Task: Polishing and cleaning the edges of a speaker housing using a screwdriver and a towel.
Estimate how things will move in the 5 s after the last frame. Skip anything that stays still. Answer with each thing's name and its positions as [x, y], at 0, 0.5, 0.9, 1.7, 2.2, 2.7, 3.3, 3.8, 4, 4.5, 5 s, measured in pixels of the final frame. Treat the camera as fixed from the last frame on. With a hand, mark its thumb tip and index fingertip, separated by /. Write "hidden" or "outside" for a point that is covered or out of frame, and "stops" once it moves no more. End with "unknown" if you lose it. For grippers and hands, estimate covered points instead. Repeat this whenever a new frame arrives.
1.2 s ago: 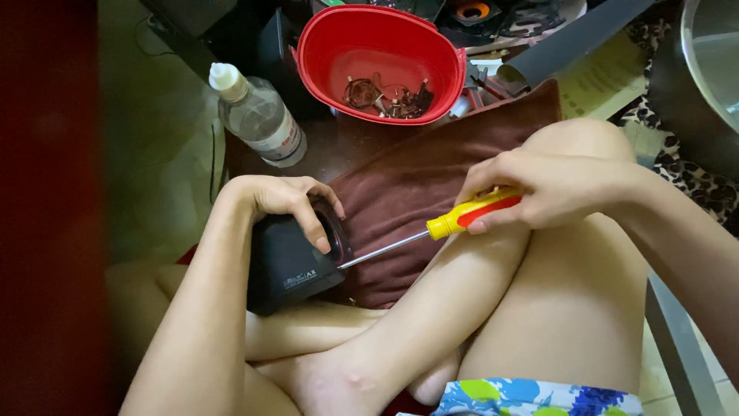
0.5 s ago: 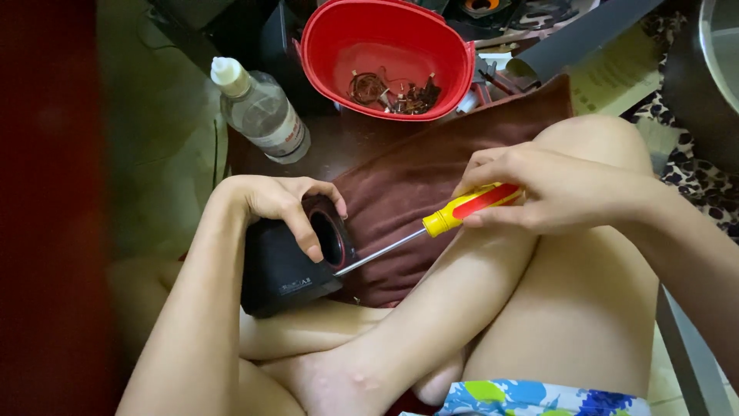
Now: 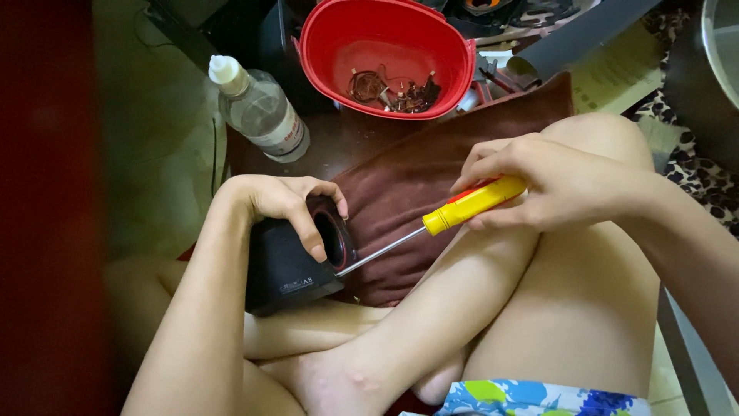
yellow and red screwdriver: [441, 221] [443, 232] [442, 230] [443, 227] [439, 226] [434, 232] [435, 215] [420, 209] [424, 218] [432, 222] [460, 187]
left hand: [310, 252]/[338, 221] [305, 248]/[334, 218] [305, 248]/[330, 220] [313, 248]/[336, 222] [313, 250]/[335, 226] [302, 250]/[330, 224] [295, 245]/[321, 215] [304, 269]/[330, 225] [304, 272]/[330, 225] [297, 257]/[322, 218] [299, 255]/[323, 218]
right hand: [487, 227]/[455, 203] [483, 245]/[479, 225] [481, 235]/[472, 224] [492, 230]/[473, 207] [494, 236]/[460, 211] [525, 241]/[472, 220] [462, 197]/[453, 176] [442, 145]/[466, 196] [446, 181]/[464, 204] [451, 197]/[469, 222] [491, 200]/[476, 173]

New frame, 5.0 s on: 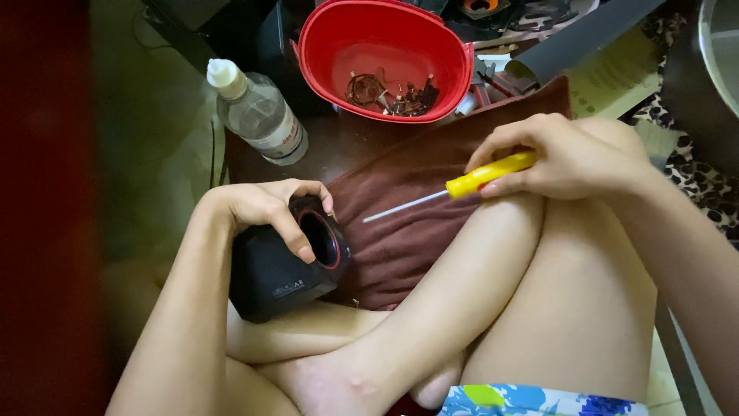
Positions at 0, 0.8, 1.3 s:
black speaker housing: [285, 261] [313, 274] [319, 217]
yellow and red screwdriver: [460, 187] [428, 202] [428, 206]
left hand: [297, 256]/[321, 218] [358, 275]/[361, 224] [371, 254]/[369, 216]
right hand: [491, 200]/[476, 173] [408, 196]/[407, 183] [389, 230]/[385, 242]

